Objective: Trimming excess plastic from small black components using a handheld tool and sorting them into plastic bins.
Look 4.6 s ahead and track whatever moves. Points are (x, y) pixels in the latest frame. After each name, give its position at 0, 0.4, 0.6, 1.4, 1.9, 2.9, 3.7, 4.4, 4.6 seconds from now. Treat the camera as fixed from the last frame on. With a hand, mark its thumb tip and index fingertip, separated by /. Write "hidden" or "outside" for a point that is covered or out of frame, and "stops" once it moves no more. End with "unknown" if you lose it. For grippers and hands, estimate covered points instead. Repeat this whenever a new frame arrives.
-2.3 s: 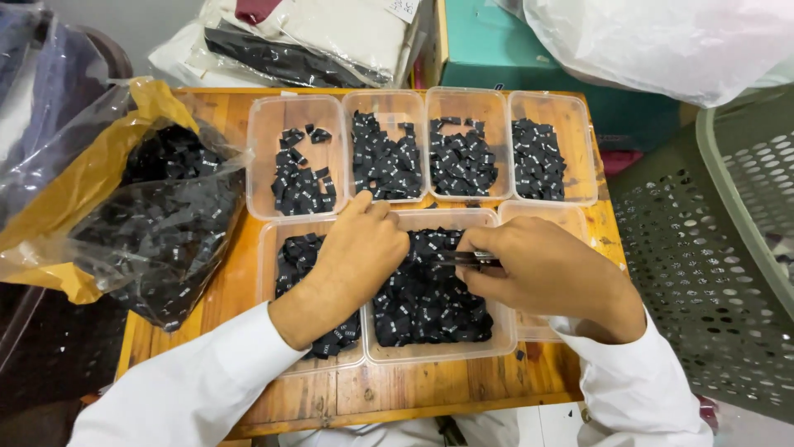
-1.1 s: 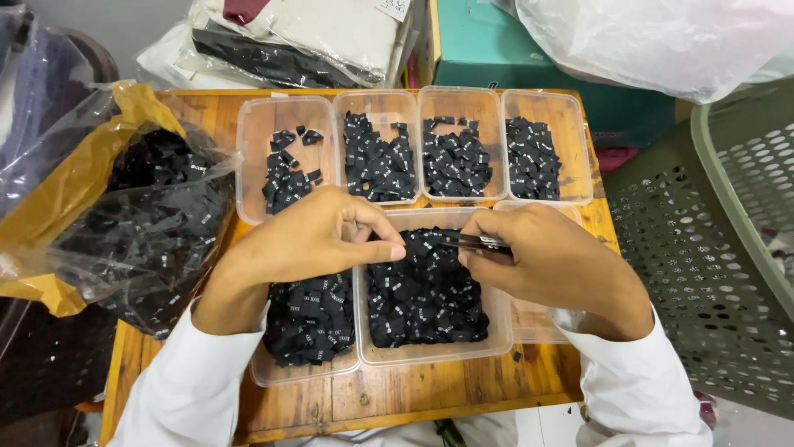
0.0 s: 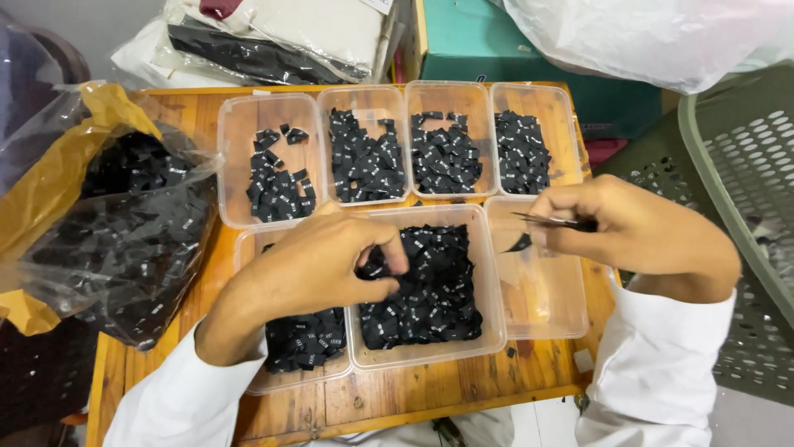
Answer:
black metal thread snips: (561, 222) (491, 236) (497, 204) (472, 191) (445, 231) (443, 238) hidden hidden (445, 235)
small black size label: hidden hidden (437, 221) (430, 221) (431, 236) (435, 243) stops
left hand: (395, 289)/(398, 276) (445, 259)/(453, 246) (429, 234)/(432, 224) (426, 233)/(425, 231) (427, 246)/(422, 255) (432, 252)/(427, 261) stops
right hand: (542, 235)/(549, 250) (467, 249)/(474, 261) (465, 208)/(448, 213) (491, 191)/(454, 190) (460, 226)/(448, 246) (449, 231)/(459, 261) (447, 233)/(457, 263) (449, 236)/(456, 263) (457, 228)/(460, 261)

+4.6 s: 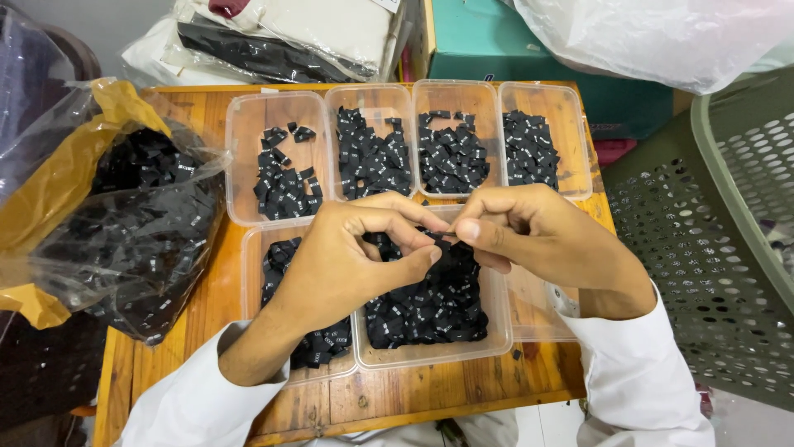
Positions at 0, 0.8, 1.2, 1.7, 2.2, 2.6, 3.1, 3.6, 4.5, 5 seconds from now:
black metal thread snips: (452, 233) hidden hidden hidden (463, 205) (493, 220) (489, 221) (488, 211) (455, 214) (451, 223)
small black size label: (442, 242) (442, 243) (443, 244) (443, 244) (439, 233) (447, 232) (442, 230) (430, 222) (441, 232) (439, 231)
left hand: (439, 252)/(433, 261) (439, 252)/(432, 262) (439, 253)/(433, 262) (439, 253)/(431, 262) (432, 242)/(430, 245) (437, 238)/(446, 230) (435, 238)/(437, 230) (422, 221)/(424, 214) (433, 239)/(435, 230) (435, 238)/(419, 181)
right hand: (464, 226)/(466, 260) (456, 234)/(462, 262) (456, 234)/(462, 262) (454, 235)/(463, 262) (469, 215)/(446, 222) (454, 229)/(464, 243) (449, 230)/(445, 238) (460, 214)/(441, 214) (473, 216)/(466, 237) (465, 223)/(468, 248)

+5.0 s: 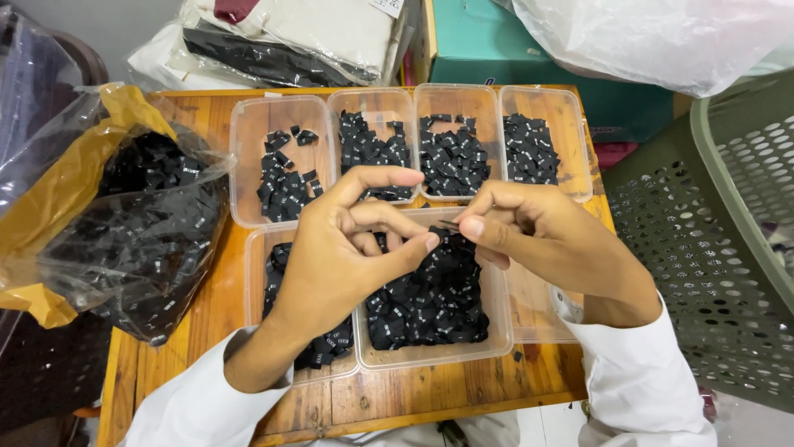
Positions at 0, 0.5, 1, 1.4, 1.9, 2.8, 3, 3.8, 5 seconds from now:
black metal thread snips: (452, 225) (452, 231) hidden hidden hidden hidden (452, 215) hidden (496, 214)

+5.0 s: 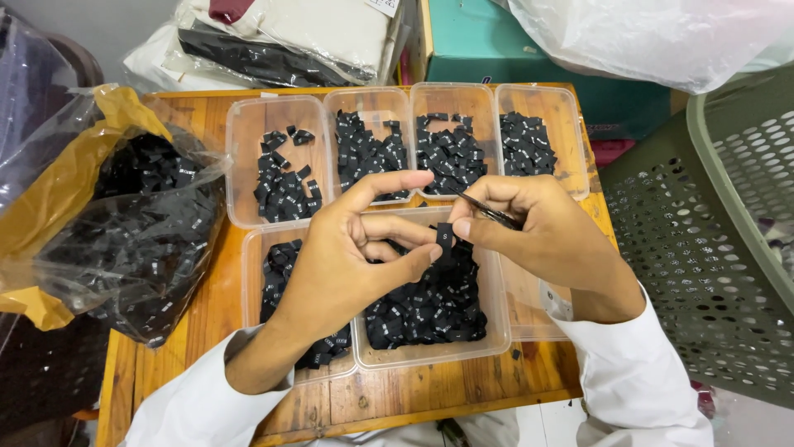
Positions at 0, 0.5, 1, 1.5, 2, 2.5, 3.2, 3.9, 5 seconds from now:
black metal thread snips: (493, 212) (490, 215) (566, 207) (540, 210) (536, 212) (531, 204) (441, 273) (437, 261) (456, 261)
small black size label: (444, 237) (448, 239) (537, 235) (519, 242) stops
left hand: (438, 252)/(430, 180) (442, 258)/(436, 186) (414, 227)/(420, 197) (409, 240)/(418, 215) (404, 243)/(411, 227) (395, 275)/(394, 257) (361, 269)/(369, 290) (390, 284)/(388, 271) (389, 291)/(394, 278)
right hand: (454, 221)/(458, 235) (455, 223)/(459, 238) (541, 220)/(555, 237) (530, 227)/(559, 229) (534, 236)/(564, 226) (508, 211)/(550, 227) (451, 286)/(471, 277) (448, 276)/(448, 260) (441, 276)/(447, 266)

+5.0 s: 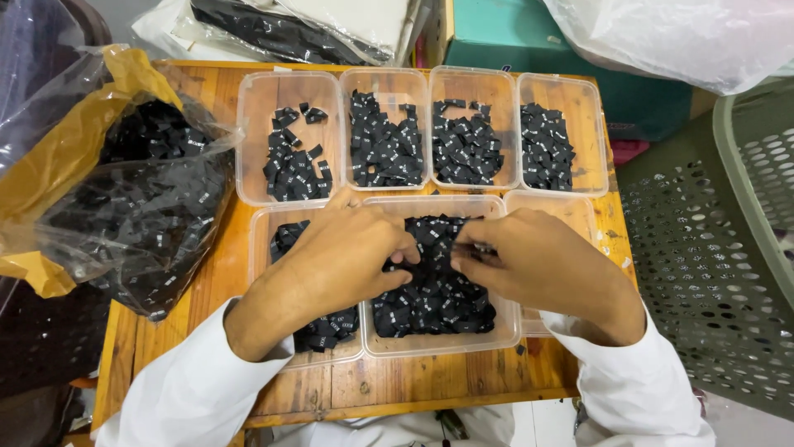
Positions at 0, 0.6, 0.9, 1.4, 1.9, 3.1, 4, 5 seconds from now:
black metal thread snips: (471, 251) (427, 259) (437, 261) (487, 235) (497, 230) (509, 205) (467, 207) (470, 215)
small black size label: hidden hidden hidden (454, 238) (460, 238) (455, 207) (461, 214) (462, 218)
left hand: (402, 277)/(407, 264) (392, 280)/(384, 270) (405, 274)/(405, 259) (450, 248)/(452, 237) (451, 243)/(459, 235) (449, 217)/(449, 212) (452, 224)/(453, 221) (454, 227)/(456, 229)
right hand: (456, 266)/(462, 256) (451, 264)/(458, 264) (453, 272)/(462, 269) (467, 257)/(474, 256) (472, 254)/(473, 253) (462, 212)/(467, 219) (490, 209)/(479, 227) (490, 213)/(480, 234)

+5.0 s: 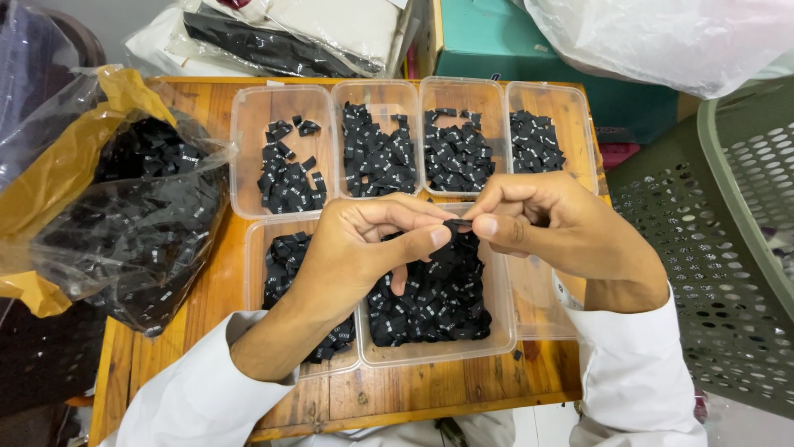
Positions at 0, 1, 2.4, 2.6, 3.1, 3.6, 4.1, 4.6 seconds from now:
black metal thread snips: (460, 223) (464, 212) (511, 207) (505, 220) (507, 215) (509, 210) (499, 213) (486, 223)
small black size label: (453, 227) (449, 225) (460, 234) (465, 236) (463, 236) (460, 234) (458, 234) (453, 248)
right hand: (480, 222)/(471, 241) (488, 218)/(468, 227) (471, 239)/(450, 204) (476, 240)/(449, 224) (472, 244)/(474, 236) (466, 239)/(477, 239) (460, 238)/(470, 243) (454, 251)/(464, 259)

